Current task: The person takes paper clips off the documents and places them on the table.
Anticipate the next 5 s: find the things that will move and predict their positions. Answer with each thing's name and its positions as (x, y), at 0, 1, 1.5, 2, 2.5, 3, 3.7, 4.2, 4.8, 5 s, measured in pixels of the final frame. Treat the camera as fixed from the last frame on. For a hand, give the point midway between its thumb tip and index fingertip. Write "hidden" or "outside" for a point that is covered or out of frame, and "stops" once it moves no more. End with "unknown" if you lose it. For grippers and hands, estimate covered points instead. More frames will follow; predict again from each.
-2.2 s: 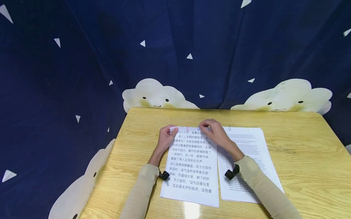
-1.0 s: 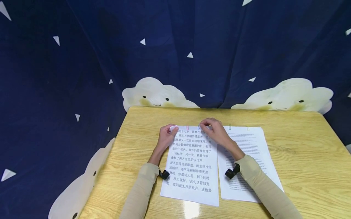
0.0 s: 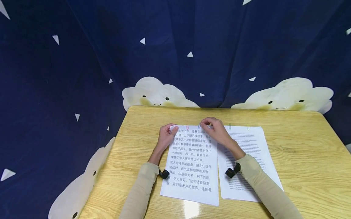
blue paper clip: (199, 127) (202, 124) (203, 122) (207, 122) (210, 122) (211, 121) (214, 121) (217, 120) (219, 119) (221, 118)
right hand: (202, 124) (204, 123) (206, 121) (209, 121) (212, 120) (213, 121) (217, 120) (219, 118) (222, 118) (223, 117)

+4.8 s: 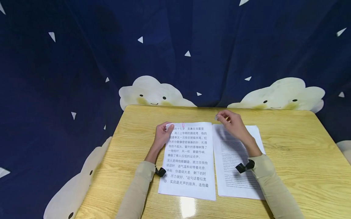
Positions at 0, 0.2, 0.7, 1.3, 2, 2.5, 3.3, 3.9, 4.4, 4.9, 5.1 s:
blue paper clip: (216, 118) (218, 117) (221, 116) (226, 117) (234, 118) (237, 117) (244, 117) (252, 116) (259, 117) (262, 118) (262, 120)
right hand: (218, 117) (220, 116) (223, 115) (228, 116) (235, 117) (240, 117) (246, 116) (254, 115) (261, 115) (264, 117) (264, 117)

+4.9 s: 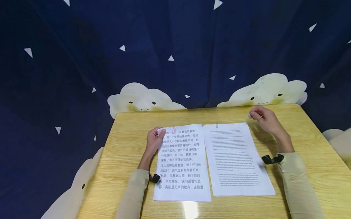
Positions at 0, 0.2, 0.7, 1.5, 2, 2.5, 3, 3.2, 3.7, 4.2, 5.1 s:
blue paper clip: (250, 116) (251, 117) (253, 119) (256, 122) stops
right hand: (251, 114) (252, 114) (255, 116) (258, 119) (260, 120) (260, 121) (260, 122) (260, 122) (260, 121) (261, 120) (250, 116)

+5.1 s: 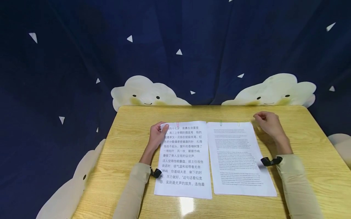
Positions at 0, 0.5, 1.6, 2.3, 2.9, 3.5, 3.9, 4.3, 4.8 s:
right hand: (256, 116) (245, 116) (231, 117) (210, 121) (200, 122) (188, 124) (185, 123) (181, 123) (179, 122)

